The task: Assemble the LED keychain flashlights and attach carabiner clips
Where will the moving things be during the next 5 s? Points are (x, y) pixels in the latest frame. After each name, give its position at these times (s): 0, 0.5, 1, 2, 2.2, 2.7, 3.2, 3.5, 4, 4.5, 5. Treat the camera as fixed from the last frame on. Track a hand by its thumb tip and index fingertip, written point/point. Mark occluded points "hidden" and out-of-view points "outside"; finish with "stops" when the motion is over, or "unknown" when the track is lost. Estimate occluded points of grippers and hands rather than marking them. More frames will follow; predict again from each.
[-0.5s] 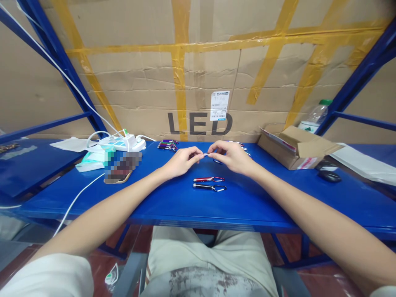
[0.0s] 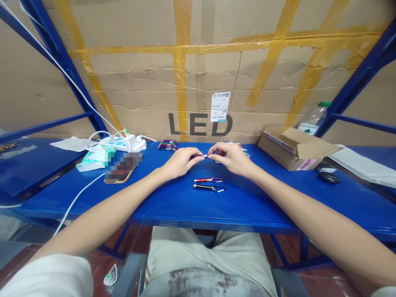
blue carabiner clip: (218, 163) (218, 163) (218, 163) (216, 162) (218, 163) (215, 158) (210, 156) (209, 155) stops
right hand: (209, 156)/(209, 157) (209, 155)/(209, 156) (211, 154)/(210, 151) (220, 163)/(218, 164) (220, 165)/(221, 166) (218, 162)/(218, 162) (211, 158)/(212, 157) (210, 158)/(211, 157) (208, 160)/(211, 157) (208, 160)/(209, 162) (209, 161)/(209, 165)

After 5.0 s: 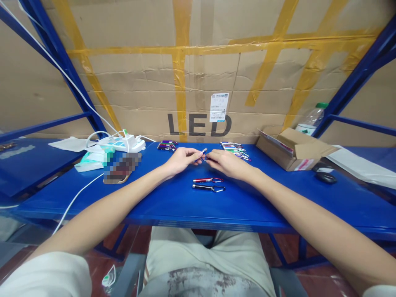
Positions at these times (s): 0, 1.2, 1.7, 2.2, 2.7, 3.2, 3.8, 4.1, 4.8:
blue keychain flashlight: (202, 153) (203, 151) (201, 154) (201, 154) (201, 150) (198, 151) (197, 158) (198, 157) (202, 171)
blue carabiner clip: (205, 157) (210, 153) (210, 153) (210, 152) (211, 151) (210, 152) (211, 157) (212, 157) (215, 171)
left hand: (206, 153)/(205, 156) (206, 154)/(205, 152) (207, 157)/(206, 155) (206, 155)/(206, 153) (204, 150)/(204, 151) (203, 153)/(202, 152) (204, 161)/(204, 160) (203, 160)/(203, 160) (203, 173)/(204, 171)
right hand: (208, 161)/(208, 165) (210, 155)/(212, 161) (211, 153)/(212, 159) (210, 154)/(211, 159) (211, 154)/(214, 160) (211, 155)/(214, 159) (214, 160)/(212, 161) (214, 157)/(216, 162) (217, 172)/(221, 173)

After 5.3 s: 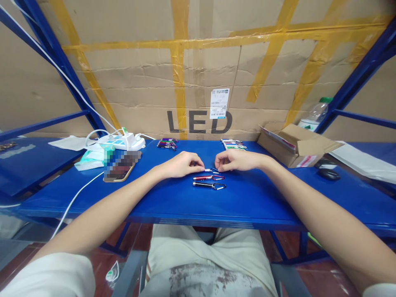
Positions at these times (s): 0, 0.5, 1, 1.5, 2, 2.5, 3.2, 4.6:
black flashlight with carabiner: (205, 185) (205, 185) (205, 185) (209, 184) (209, 182) (205, 182) (205, 182) (204, 161)
left hand: (204, 169)/(204, 170) (203, 167)/(204, 168) (205, 171)/(205, 171) (206, 187)/(210, 173) (208, 186)/(207, 173) (195, 161)/(192, 162) (195, 164)/(193, 161) (192, 155)/(190, 154)
right hand: (218, 172)/(220, 171) (213, 170)/(212, 169) (214, 173)/(216, 173) (215, 175)/(218, 173) (215, 177)/(216, 173) (215, 164)/(217, 165) (216, 165)/(217, 164) (203, 163)/(207, 164)

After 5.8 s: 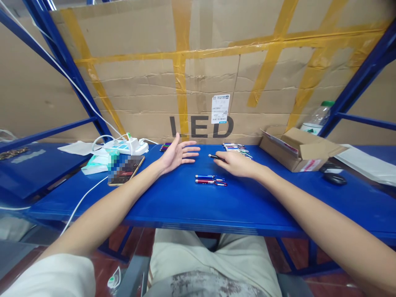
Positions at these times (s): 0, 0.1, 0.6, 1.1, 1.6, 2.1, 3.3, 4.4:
right hand: (214, 161)/(217, 165) (214, 160)/(216, 165) (212, 161)/(211, 162) (211, 162)/(211, 166) (211, 164)/(206, 163) (211, 163)/(208, 165) stops

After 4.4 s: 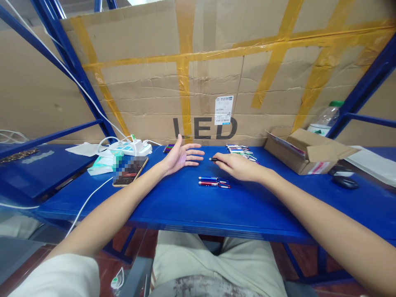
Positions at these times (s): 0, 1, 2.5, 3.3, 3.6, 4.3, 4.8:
black flashlight with carabiner: (217, 160) (215, 160) (213, 161) (208, 169) (209, 169) (203, 167) (200, 163)
left hand: (180, 133)/(202, 147) (181, 133)/(201, 146) (209, 160)/(207, 158) (208, 169)/(204, 170) (206, 170)/(203, 170) (199, 168)/(197, 167) (197, 163)/(194, 163)
right hand: (215, 163)/(212, 165) (215, 164)/(210, 166) (212, 166)/(215, 168) (214, 171)/(212, 172) (213, 171)/(212, 172) (214, 168)/(212, 169) (209, 175)/(213, 176)

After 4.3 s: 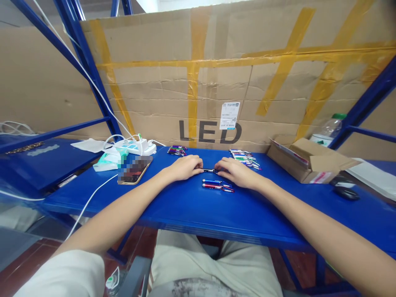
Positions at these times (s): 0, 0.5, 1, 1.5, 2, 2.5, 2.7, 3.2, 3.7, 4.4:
red flashlight with carabiner: (215, 186) (215, 186) (212, 189) (221, 157) (223, 155) (221, 165) stops
left hand: (202, 171)/(200, 169) (201, 166)/(198, 166) (203, 162)/(201, 159) (204, 153)/(204, 155) (197, 140)/(203, 147) (186, 131)/(201, 144) (185, 131)/(202, 144) stops
right hand: (218, 172)/(215, 172) (213, 178)/(217, 179) (213, 190)/(216, 189) (219, 161)/(224, 161) (220, 158)/(217, 160) (219, 169)/(218, 172) stops

